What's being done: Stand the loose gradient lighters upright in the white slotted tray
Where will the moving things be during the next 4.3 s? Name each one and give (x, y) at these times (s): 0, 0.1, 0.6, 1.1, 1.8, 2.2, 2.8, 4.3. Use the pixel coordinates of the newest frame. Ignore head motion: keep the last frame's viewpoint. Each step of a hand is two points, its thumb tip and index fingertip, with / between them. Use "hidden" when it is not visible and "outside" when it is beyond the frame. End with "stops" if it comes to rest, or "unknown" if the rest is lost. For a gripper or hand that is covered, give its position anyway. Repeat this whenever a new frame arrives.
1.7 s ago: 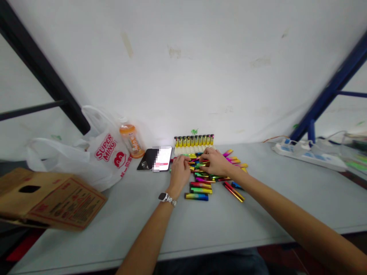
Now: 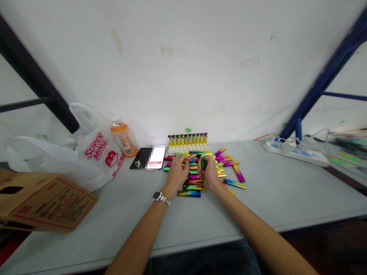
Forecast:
green-gold gradient lighter: (203, 163) (203, 163) (202, 163) (194, 153) (185, 142) (169, 142) stops
left hand: (186, 161)/(191, 162) (187, 161)/(191, 162) (187, 161)/(191, 162) (187, 162)/(191, 163) (180, 167)/(185, 168) (175, 171)/(179, 172) stops

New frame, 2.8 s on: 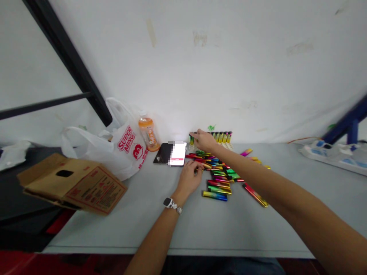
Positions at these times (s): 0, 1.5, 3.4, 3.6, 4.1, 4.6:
green-gold gradient lighter: hidden (226, 161) (226, 159) (220, 151) (196, 137) (196, 139)
right hand: (194, 139)/(191, 134) (227, 149)/(224, 167) (219, 159)/(217, 158) (214, 152)/(214, 150) (197, 137)/(196, 135) (197, 137)/(197, 136)

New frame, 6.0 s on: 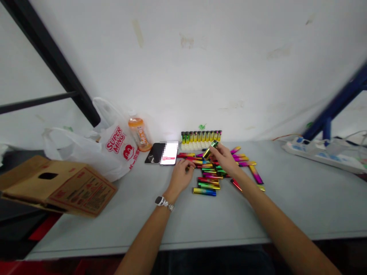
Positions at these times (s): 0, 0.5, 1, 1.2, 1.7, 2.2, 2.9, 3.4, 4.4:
green-gold gradient lighter: (210, 149) (214, 158) (219, 157) (219, 158) (220, 158) (216, 154) (193, 136) stops
left hand: (191, 166)/(195, 168) (203, 154)/(207, 155) (202, 160)/(206, 161) (202, 160)/(206, 161) (201, 160)/(205, 161) (192, 157)/(196, 158) (182, 156)/(186, 156) (175, 153)/(179, 154) (170, 153)/(175, 158)
right hand: (210, 146)/(211, 150) (213, 150)/(212, 159) (214, 155)/(215, 164) (214, 155)/(215, 163) (215, 156)/(215, 164) (212, 154)/(211, 154) (193, 135)/(193, 131) (191, 134)/(191, 135) (184, 162)/(185, 160)

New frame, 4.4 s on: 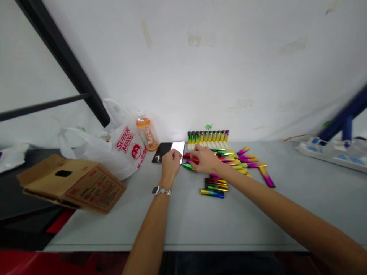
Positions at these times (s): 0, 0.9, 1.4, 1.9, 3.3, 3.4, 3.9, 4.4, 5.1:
green-gold gradient lighter: (190, 167) (208, 156) (211, 160) (209, 161) (225, 161) (225, 161) (224, 161) (204, 135) (204, 136)
left hand: (176, 154)/(181, 158) (211, 158)/(210, 158) (211, 154)/(212, 159) (204, 155)/(208, 166) (216, 151)/(218, 168) (216, 150)/(217, 168) (210, 148)/(219, 161) (204, 161)/(208, 160) (207, 162)/(209, 161)
right hand: (190, 162)/(192, 160) (206, 162)/(210, 167) (222, 158)/(220, 162) (218, 161)/(217, 165) (222, 159)/(220, 164) (223, 160)/(220, 163) (222, 154)/(220, 153) (205, 135)/(204, 133) (203, 133)/(202, 134)

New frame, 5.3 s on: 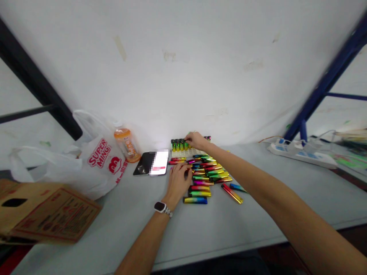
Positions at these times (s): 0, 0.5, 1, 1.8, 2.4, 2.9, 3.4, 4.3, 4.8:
green-gold gradient lighter: hidden hidden (210, 157) (198, 163) (196, 167) (194, 170) (194, 170) (196, 173) (194, 174)
left hand: (191, 170)/(192, 169) (191, 171)/(192, 165) (197, 164)/(199, 162) (202, 164)/(201, 161) unknown
right hand: (188, 142)/(185, 142) (202, 152)/(198, 150) (213, 163)/(211, 161) (200, 168)/(201, 169) (200, 168)/(201, 172) (200, 170)/(201, 174) (200, 169)/(202, 175) (200, 172)/(196, 167) (195, 170)/(199, 167)

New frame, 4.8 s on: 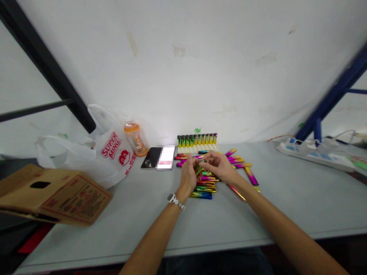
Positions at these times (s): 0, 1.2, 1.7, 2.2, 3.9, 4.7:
green-gold gradient lighter: (200, 168) (195, 141) stops
green-gold gradient lighter: hidden hidden hidden (214, 152) hidden (216, 161)
right hand: (201, 164)/(204, 162) (194, 139)/(197, 138) (200, 144)/(197, 133) (216, 156)/(212, 151) unknown

